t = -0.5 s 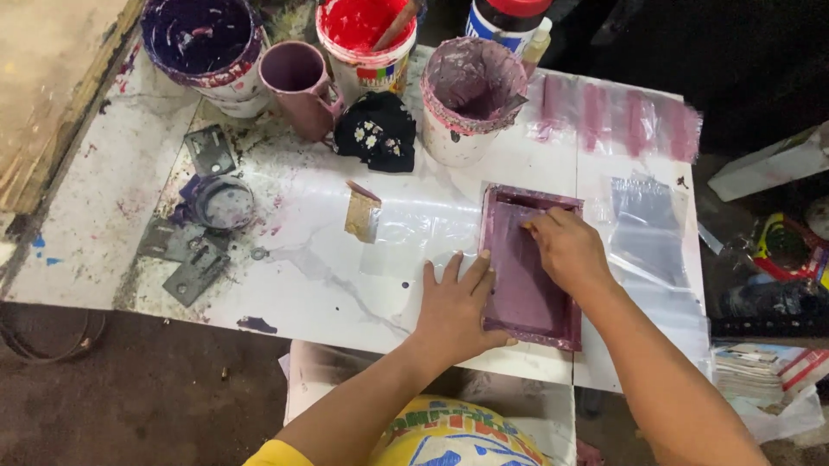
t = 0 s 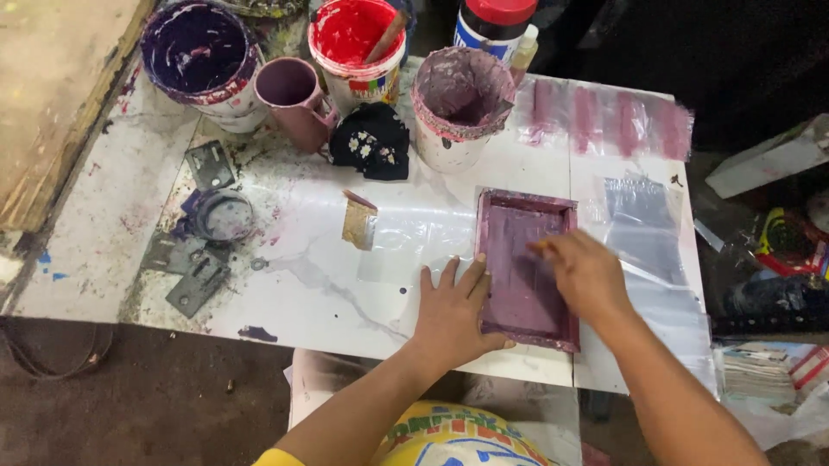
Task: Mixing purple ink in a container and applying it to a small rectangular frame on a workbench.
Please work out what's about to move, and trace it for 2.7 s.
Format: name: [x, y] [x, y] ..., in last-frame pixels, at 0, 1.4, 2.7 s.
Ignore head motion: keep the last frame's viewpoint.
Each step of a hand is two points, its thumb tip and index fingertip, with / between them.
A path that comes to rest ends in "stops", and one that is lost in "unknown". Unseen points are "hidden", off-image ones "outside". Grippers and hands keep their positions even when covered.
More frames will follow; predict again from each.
small yellow squeegee: [540, 249] [522, 296] [533, 214]
right hand: [540, 251]/[537, 248] [534, 296]/[530, 301] [535, 221]/[535, 218]

